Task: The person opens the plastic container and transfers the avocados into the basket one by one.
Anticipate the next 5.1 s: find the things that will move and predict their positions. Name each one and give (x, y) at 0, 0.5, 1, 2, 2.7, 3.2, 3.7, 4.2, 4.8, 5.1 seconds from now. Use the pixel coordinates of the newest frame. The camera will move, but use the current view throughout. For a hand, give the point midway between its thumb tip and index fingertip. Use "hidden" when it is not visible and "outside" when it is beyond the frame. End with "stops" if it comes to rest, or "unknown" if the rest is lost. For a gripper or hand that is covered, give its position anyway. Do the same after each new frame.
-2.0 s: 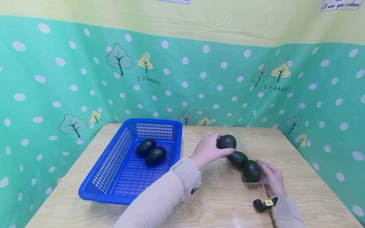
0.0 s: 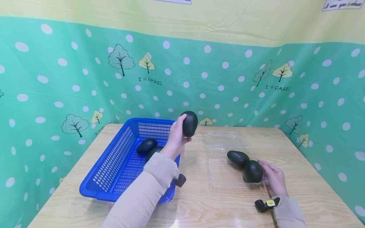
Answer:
dark green avocado: (189, 124) (183, 121) (177, 122) (173, 132) (166, 141) (163, 146) (163, 148) (161, 154) (159, 161) (159, 161)
left hand: (185, 116) (178, 114) (173, 115) (169, 127) (163, 135) (161, 143) (162, 146) (161, 154) (160, 162) (160, 163)

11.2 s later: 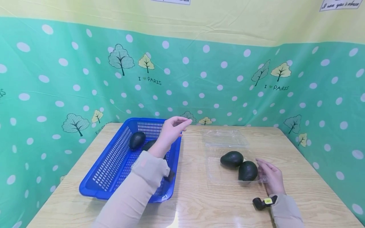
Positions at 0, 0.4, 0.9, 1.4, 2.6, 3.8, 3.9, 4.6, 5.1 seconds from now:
left hand: (188, 121) (200, 125) (214, 131) (228, 143) (229, 152) (234, 162) stops

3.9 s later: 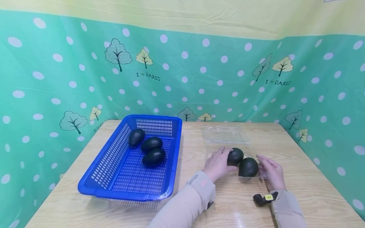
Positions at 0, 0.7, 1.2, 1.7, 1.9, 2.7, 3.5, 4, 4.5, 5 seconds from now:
dark green avocado: (234, 156) (234, 157) (234, 156) (234, 157) (234, 157) (233, 150) (237, 143) (236, 139) (232, 132) (226, 127)
left hand: (234, 159) (235, 160) (234, 159) (234, 160) (234, 160) (232, 151) (236, 144) (236, 138) (232, 131) (225, 125)

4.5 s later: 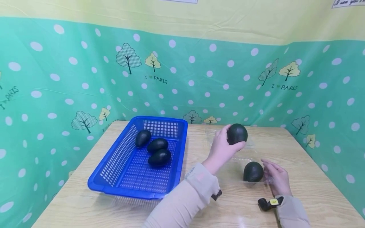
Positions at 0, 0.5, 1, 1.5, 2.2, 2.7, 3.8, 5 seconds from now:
dark green avocado: (237, 135) (231, 129) (221, 124) (215, 119) (201, 113) (189, 115) (173, 121) (172, 129)
left hand: (237, 134) (230, 127) (220, 121) (214, 116) (198, 109) (186, 111) (171, 117) (171, 128)

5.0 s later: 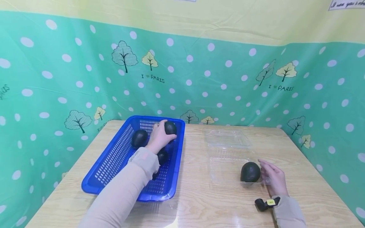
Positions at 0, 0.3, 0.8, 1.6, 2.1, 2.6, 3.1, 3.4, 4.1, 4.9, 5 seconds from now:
dark green avocado: (169, 129) (171, 131) (170, 136) (170, 139) (170, 139) stops
left hand: (169, 128) (171, 130) (170, 135) (170, 139) (170, 139) (170, 140) (170, 142) (170, 142) (169, 142) (169, 142) (170, 139)

